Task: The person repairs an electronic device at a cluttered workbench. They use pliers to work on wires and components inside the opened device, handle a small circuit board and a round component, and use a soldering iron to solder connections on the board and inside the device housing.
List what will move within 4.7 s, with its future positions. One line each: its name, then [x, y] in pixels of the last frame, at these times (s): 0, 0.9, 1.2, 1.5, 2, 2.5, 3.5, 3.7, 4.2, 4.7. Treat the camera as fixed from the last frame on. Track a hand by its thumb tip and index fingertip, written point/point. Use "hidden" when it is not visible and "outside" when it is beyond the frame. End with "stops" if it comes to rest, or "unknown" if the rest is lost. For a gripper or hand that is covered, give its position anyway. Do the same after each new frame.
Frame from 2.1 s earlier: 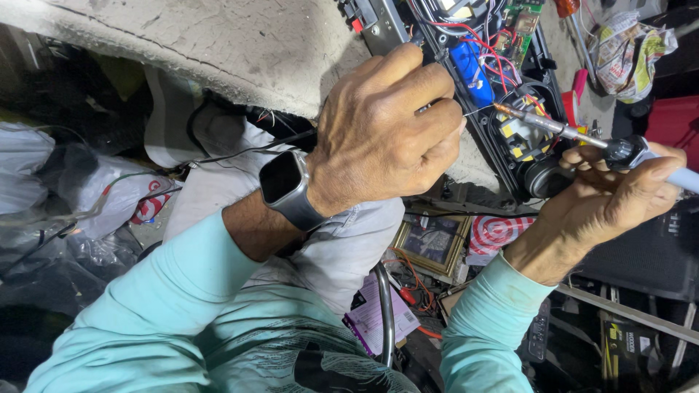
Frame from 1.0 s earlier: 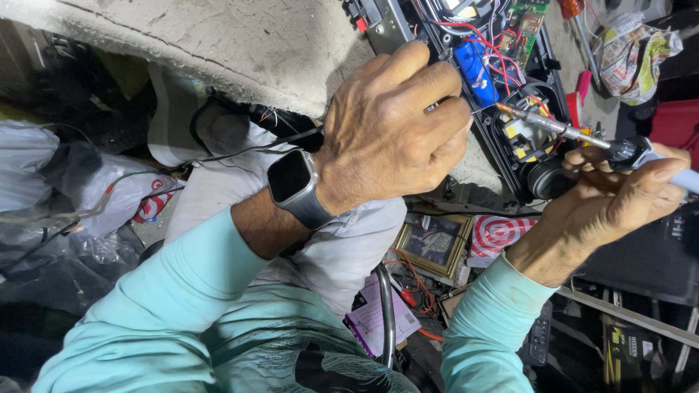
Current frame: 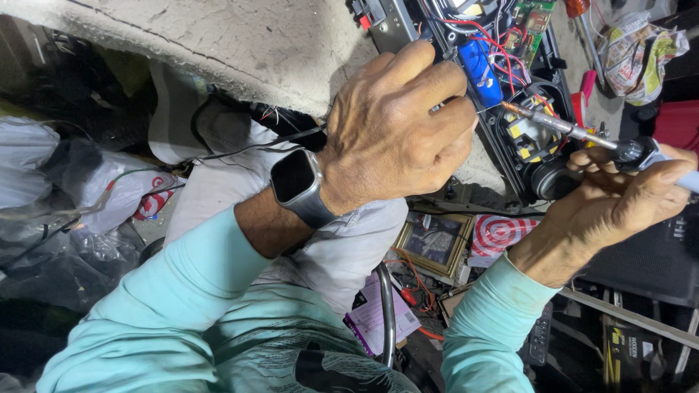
solder wire: [486, 109] [484, 109] [483, 111] [486, 108] [486, 108] [486, 108] [484, 106] [484, 107] [495, 107] [505, 114]
left hand: [471, 122]/[452, 120] [468, 122]/[451, 121] [464, 124]/[450, 123] [464, 122]/[450, 122] [464, 119]/[449, 120] [459, 122]/[453, 118] [464, 120]/[452, 116] [462, 117]/[452, 117] [470, 116]/[466, 112] [476, 115]/[473, 112]
right hand: [674, 170]/[620, 170] [675, 171]/[622, 170] [683, 170]/[625, 168] [675, 164]/[622, 168] [674, 167]/[627, 167] [674, 166]/[626, 167] [671, 165]/[626, 165] [671, 166]/[624, 169] [685, 168]/[621, 167] [689, 166]/[622, 170]

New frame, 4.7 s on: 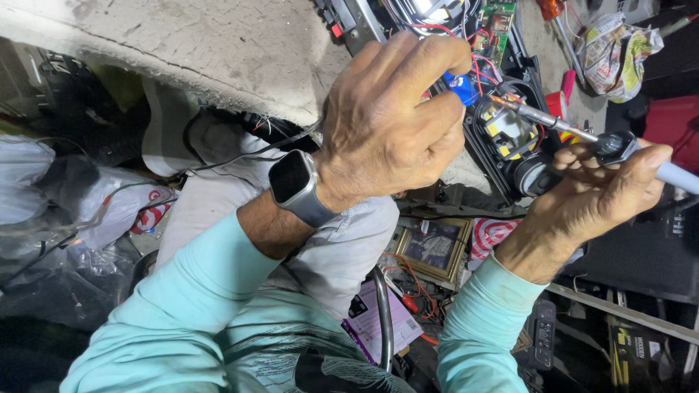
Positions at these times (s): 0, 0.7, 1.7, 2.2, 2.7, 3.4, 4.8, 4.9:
left hand: [443, 115]/[439, 112] [443, 131]/[427, 129] [439, 126]/[426, 127] [440, 124]/[427, 124] [441, 123]/[426, 125] [441, 124]/[427, 122] [437, 197]/[423, 186] [439, 196]/[422, 188]
right hand: [663, 161]/[601, 167] [669, 159]/[619, 159] [665, 161]/[609, 166] [663, 162]/[610, 161] [660, 159]/[613, 165] [658, 158]/[614, 161] [648, 157]/[602, 159] [655, 158]/[605, 161]

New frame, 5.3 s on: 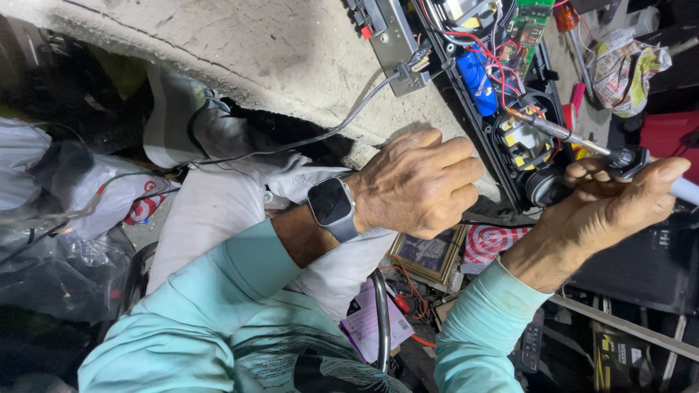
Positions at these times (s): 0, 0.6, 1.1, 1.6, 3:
left hand: [457, 210]/[442, 198] [458, 206]/[438, 198] [459, 208]/[437, 200] [455, 225]/[434, 218] [343, 227]/[332, 220]
right hand: [676, 177]/[615, 179] [675, 178]/[619, 181] [677, 181]/[612, 188] [659, 174]/[612, 174] [664, 175]/[626, 174]

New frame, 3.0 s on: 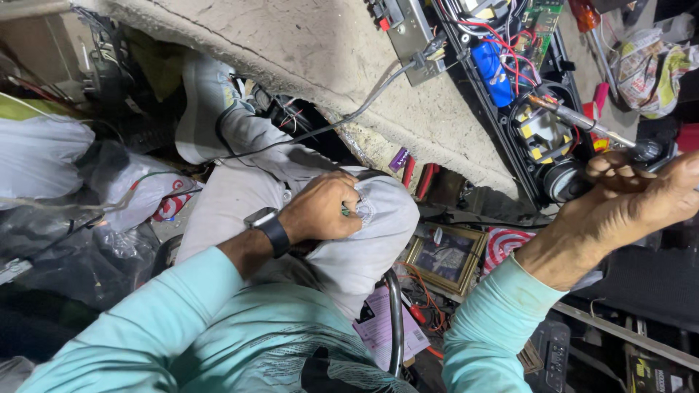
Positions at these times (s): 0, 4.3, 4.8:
soldering iron: [632, 145] [573, 245] [573, 245]
left hand: [359, 220]/[347, 213] [504, 14]/[512, 17] [530, 28]/[527, 24]
right hand: [693, 167]/[652, 170] [442, 189]/[473, 185] [411, 204]/[436, 195]

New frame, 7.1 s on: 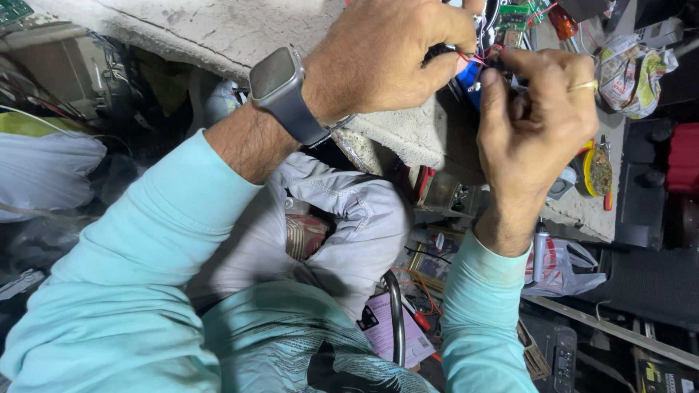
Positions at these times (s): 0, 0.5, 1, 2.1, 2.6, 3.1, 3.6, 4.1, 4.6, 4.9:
small green circuit board: [511, 26] [511, 26] [511, 26] [511, 22] [573, 4] [557, 24] [518, 46] [495, 41] [524, 40] [527, 37]
red wire with white connector: [467, 57] [473, 61] [473, 61] [484, 49] [514, 10] [514, 28] [506, 40] [492, 51] [499, 54] [506, 50]
left hand: [453, 64]/[462, 52] [451, 39]/[456, 29] [445, 49]/[451, 32] [433, 56]/[436, 49] [417, 17]/outside [482, 33]/[494, 5] [504, 55]/[480, 46] [489, 54]/[474, 46] [500, 64]/[486, 53] [507, 65]/[496, 50]
right hand: [495, 73]/[513, 66] [476, 125]/[487, 118] [527, 57]/[536, 62] [515, 50]/[532, 33] [575, 7]/[593, 16] [557, 23]/[589, 35] [543, 40]/[544, 41] [510, 57]/[504, 28] [515, 62]/[529, 15] [546, 56]/[526, 31]

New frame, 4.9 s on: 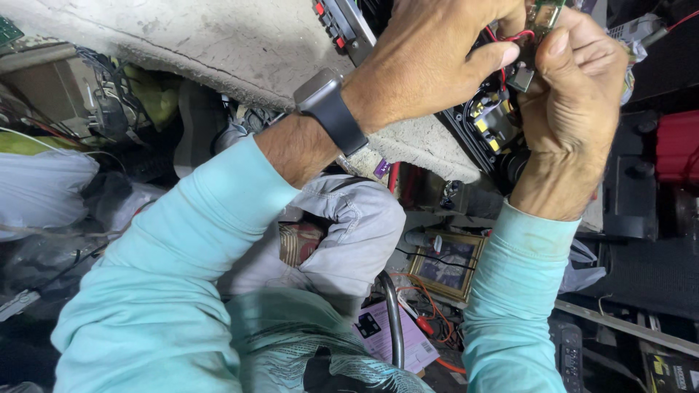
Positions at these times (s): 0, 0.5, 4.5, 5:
small green circuit board: [545, 16] [561, 3] hidden hidden
red wire with white connector: [518, 36] hidden [354, 48] [351, 83]
left hand: [517, 52]/[505, 39] [544, 21]/[529, 10] [320, 120]/[305, 99] unknown
right hand: [559, 39]/[534, 18] [538, 35]/outside [342, 112]/[354, 83] [358, 79]/[360, 68]

